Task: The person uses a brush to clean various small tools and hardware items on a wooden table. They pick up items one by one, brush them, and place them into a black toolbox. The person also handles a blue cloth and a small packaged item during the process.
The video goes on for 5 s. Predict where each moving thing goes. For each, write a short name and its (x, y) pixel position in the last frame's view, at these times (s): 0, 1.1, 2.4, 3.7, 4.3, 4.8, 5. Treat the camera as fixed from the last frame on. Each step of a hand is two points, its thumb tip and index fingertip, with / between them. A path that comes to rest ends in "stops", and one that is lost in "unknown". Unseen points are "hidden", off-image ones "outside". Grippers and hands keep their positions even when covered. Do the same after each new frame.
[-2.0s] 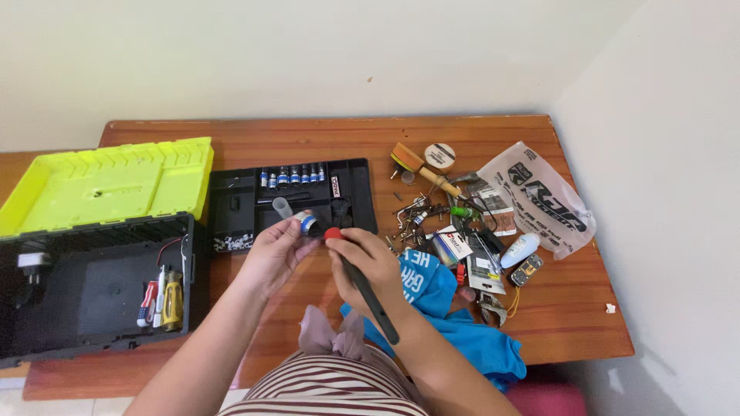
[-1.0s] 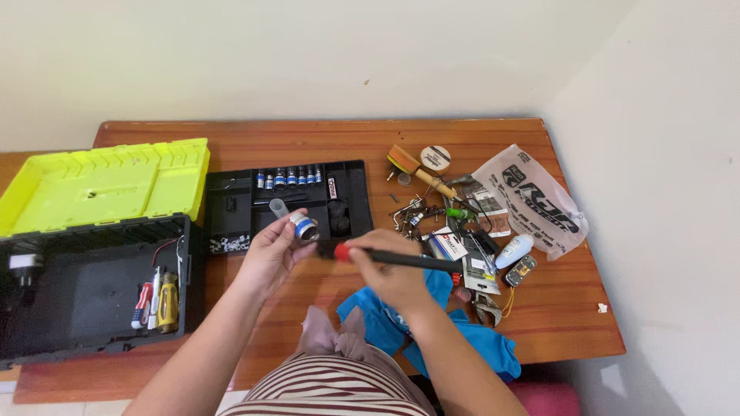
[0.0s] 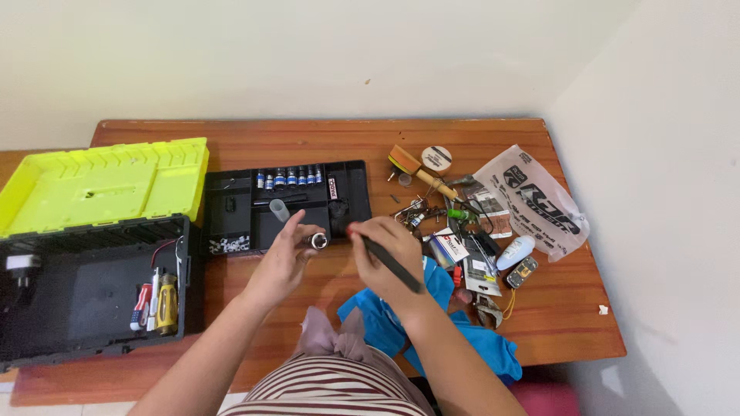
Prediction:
black brush with red collar: (383, 257) (413, 248) (491, 267) (554, 293) (435, 262) (436, 225) (412, 232)
large chrome socket with blue band: (317, 240) (254, 191) hidden (263, 191) stops
small chrome socket with blue band: hidden hidden hidden (420, 218) (357, 224) (346, 222) (345, 219)
left hand: (310, 253)/(302, 212) (256, 188)/(248, 177) (296, 183)/(292, 161) (409, 210)/(418, 209) (350, 215)/(366, 208) (334, 216)/(349, 210) (339, 214)/(353, 205)
right hand: (354, 232)/(352, 228) (385, 235)/(385, 227) (481, 247)/(475, 243) (520, 272)/(533, 265) (390, 248)/(410, 228) (389, 223)/(409, 210) (376, 233)/(396, 217)

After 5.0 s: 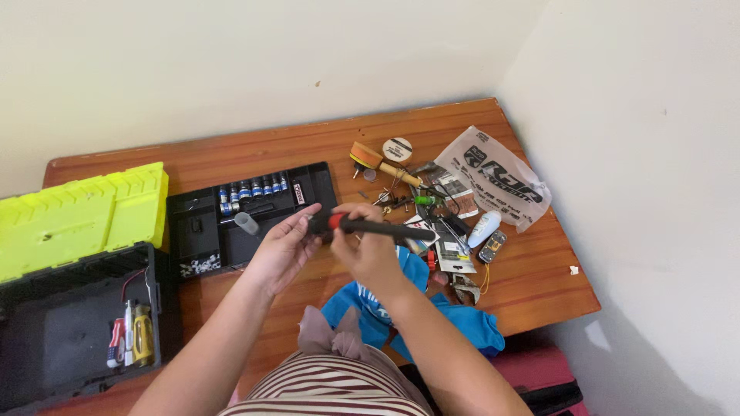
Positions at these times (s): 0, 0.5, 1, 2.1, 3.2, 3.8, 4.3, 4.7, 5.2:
black brush with red collar: (372, 226) (386, 227) (383, 217) (406, 231) (354, 229) (352, 235) (363, 214) (360, 219) (347, 219)
small chrome socket with blue band: (311, 223) (307, 223) (310, 232) (318, 233) (293, 228) (292, 232) (287, 225) (290, 226) (283, 223)
left hand: (304, 218)/(318, 208) (314, 236)/(312, 218) (313, 243)/(309, 227) (311, 233)/(322, 223) (288, 231)/(297, 229) (276, 229)/(290, 226) (275, 221)/(291, 212) (283, 222)/(299, 211) (274, 225)/(288, 214)
right hand: (338, 232)/(354, 214) (339, 234)/(358, 217) (342, 223)/(357, 211) (359, 234)/(378, 221) (327, 241)/(341, 225) (319, 243)/(332, 227) (327, 234)/(338, 218) (321, 234)/(333, 218) (310, 233)/(325, 218)

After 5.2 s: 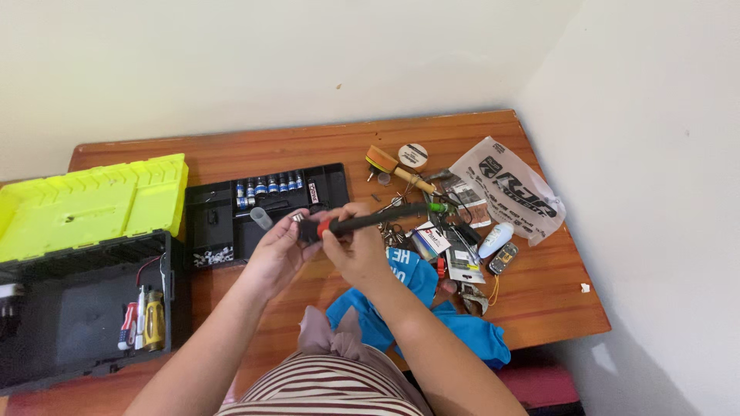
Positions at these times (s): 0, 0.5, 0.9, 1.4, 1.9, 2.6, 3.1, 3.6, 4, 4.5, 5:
black brush with red collar: (363, 221) (370, 223) (379, 231) (367, 213) (317, 260) (322, 262) (319, 272) (320, 273) (318, 286) (331, 272) (333, 255)
small chrome socket with blue band: (299, 222) (317, 247) (308, 245) (286, 245) (268, 231) (266, 236) (272, 239) (269, 240) (265, 237) (260, 236) (279, 245)
left hand: (291, 223)/(304, 213) (313, 257)/(319, 241) (310, 254)/(314, 241) (287, 252)/(292, 236) (257, 235)/(267, 226) (256, 235)/(268, 229) (260, 239)/(273, 234) (261, 245)/(269, 240) (257, 244)/(267, 241) (248, 235)/(263, 234) (268, 242)/(279, 242)
right hand: (327, 233)/(342, 219) (337, 232)/(348, 222) (331, 239)/(348, 224) (327, 221)/(337, 211) (288, 260)/(298, 250) (294, 263)/(303, 249) (292, 260)/(297, 250) (285, 261)/(292, 250) (285, 269)/(290, 260) (296, 253)/(302, 244) (304, 253)/(311, 245)

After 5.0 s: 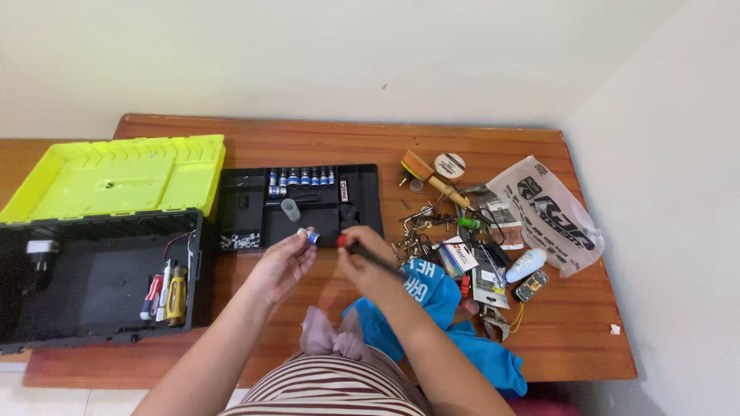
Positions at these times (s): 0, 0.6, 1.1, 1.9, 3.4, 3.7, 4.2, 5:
black brush with red collar: (368, 254) (427, 270) (447, 285) (459, 292) (475, 299) (476, 299) (475, 293) (459, 280)
large chrome socket with blue band: (276, 191) (276, 191) hidden hidden hidden hidden hidden (292, 179)
small chrome socket with blue band: (310, 236) (264, 176) (297, 179) hidden (328, 186) (324, 191) (334, 191) (334, 191)
left hand: (300, 232)/(311, 233) (267, 186)/(261, 177) (292, 190)/(293, 183) (276, 191)/(297, 190) (323, 187)/(319, 180) (319, 195)/(319, 188) (307, 183)/(306, 174) (300, 192)/(284, 177)
right hand: (339, 249)/(348, 241) (397, 261)/(409, 257) (415, 271)/(428, 270) (424, 279)/(438, 276) (439, 283)/(452, 280) (442, 283)/(455, 282) (439, 278)/(453, 275) (424, 268)/(438, 264)

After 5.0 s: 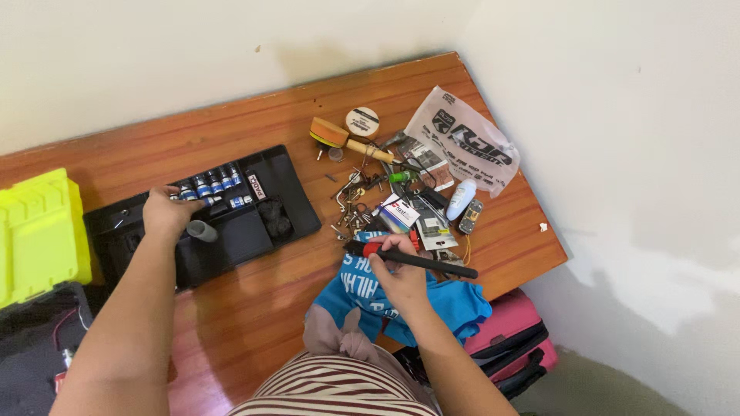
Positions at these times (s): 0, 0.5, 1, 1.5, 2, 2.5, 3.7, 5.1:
black brush with red collar: (409, 259) (422, 263) (459, 257) (507, 272) (506, 262) (477, 263) (465, 262) (492, 254)
large chrome socket with blue band: (185, 196) (232, 198) stops
blue cloth with white lettering: (391, 295) (391, 295) (391, 295) (391, 295) (398, 306) (330, 326) (291, 331) (291, 331)
small plastic hardware packet with white header card: (397, 214) (397, 214) (397, 214) (397, 214) (397, 214) (397, 214) (397, 214) (356, 219)
left hand: (203, 206)/(175, 195) (226, 198)/(208, 186) (191, 200)/(181, 191) (280, 252)/(269, 237) (354, 280)/(365, 252) (252, 309)/(241, 307) (325, 248)/(323, 220) (340, 211)/(347, 222)
right hand: (371, 257)/(384, 249) (383, 257)/(394, 252) (423, 247)/(435, 244) (485, 256)/(484, 254) (471, 256)/(476, 248) (452, 263)/(455, 259) (478, 260)/(464, 254) (475, 251)/(482, 242)

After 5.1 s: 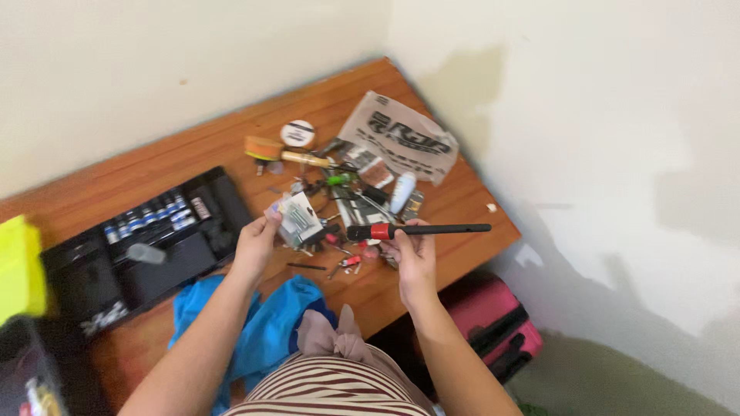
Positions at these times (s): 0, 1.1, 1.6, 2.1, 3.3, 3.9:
black brush with red collar: (416, 230) (230, 236) (206, 229) (217, 268) (215, 330) (211, 274)
small plastic hardware packet with white header card: (296, 220) (140, 300) (146, 299) (141, 281) (107, 289) (140, 283)
left hand: (277, 214)/(289, 224) (124, 303)/(155, 277) (106, 307)/(152, 264) (142, 282)/(171, 265) (103, 294)/(138, 266) (137, 280)/(157, 268)
right hand: (399, 230)/(407, 221) (217, 269)/(220, 261) (195, 251)/(205, 248) (197, 258)/(184, 260) (170, 327)/(164, 319) (168, 253)/(154, 242)

